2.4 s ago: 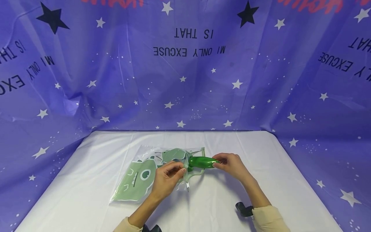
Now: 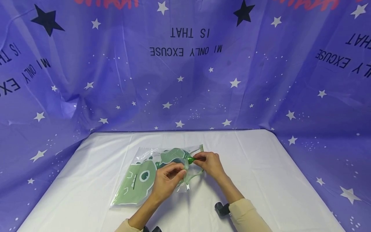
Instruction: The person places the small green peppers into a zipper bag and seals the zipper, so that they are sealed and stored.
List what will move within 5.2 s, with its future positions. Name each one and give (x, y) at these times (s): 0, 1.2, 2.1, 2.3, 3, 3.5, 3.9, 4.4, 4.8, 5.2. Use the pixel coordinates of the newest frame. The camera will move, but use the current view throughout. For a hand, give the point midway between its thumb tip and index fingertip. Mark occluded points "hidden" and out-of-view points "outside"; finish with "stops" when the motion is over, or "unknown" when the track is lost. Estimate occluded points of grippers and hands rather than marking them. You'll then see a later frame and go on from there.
clear zipper bag with green dinosaur print: (158, 175) (160, 178) (169, 173) (170, 171) (168, 162) (167, 163) (166, 163) (167, 165) (170, 171) (173, 172)
small green pepper: (183, 160) (183, 168) (187, 160) (187, 160) (183, 156) (182, 156) (181, 156) (184, 157) (187, 163) (190, 165)
left hand: (184, 172) (199, 201) (196, 211) (193, 200) (194, 180) (195, 183) (195, 182) (198, 187) (201, 197) (202, 200)
right hand: (193, 161) (198, 155) (202, 145) (203, 146) (202, 175) (202, 180) (201, 179) (204, 171) (209, 158) (212, 149)

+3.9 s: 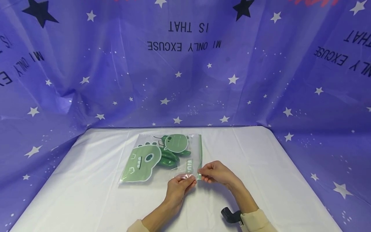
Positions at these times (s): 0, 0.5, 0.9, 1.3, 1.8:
clear zipper bag with green dinosaur print: (163, 159) (165, 162) (168, 168) stops
small green pepper: (179, 153) (181, 154) (185, 159) (188, 162) (187, 162)
left hand: (193, 178) (196, 184) (198, 193) (199, 196) (198, 198)
right hand: (199, 176) (202, 167) (206, 154) (210, 145) (210, 144)

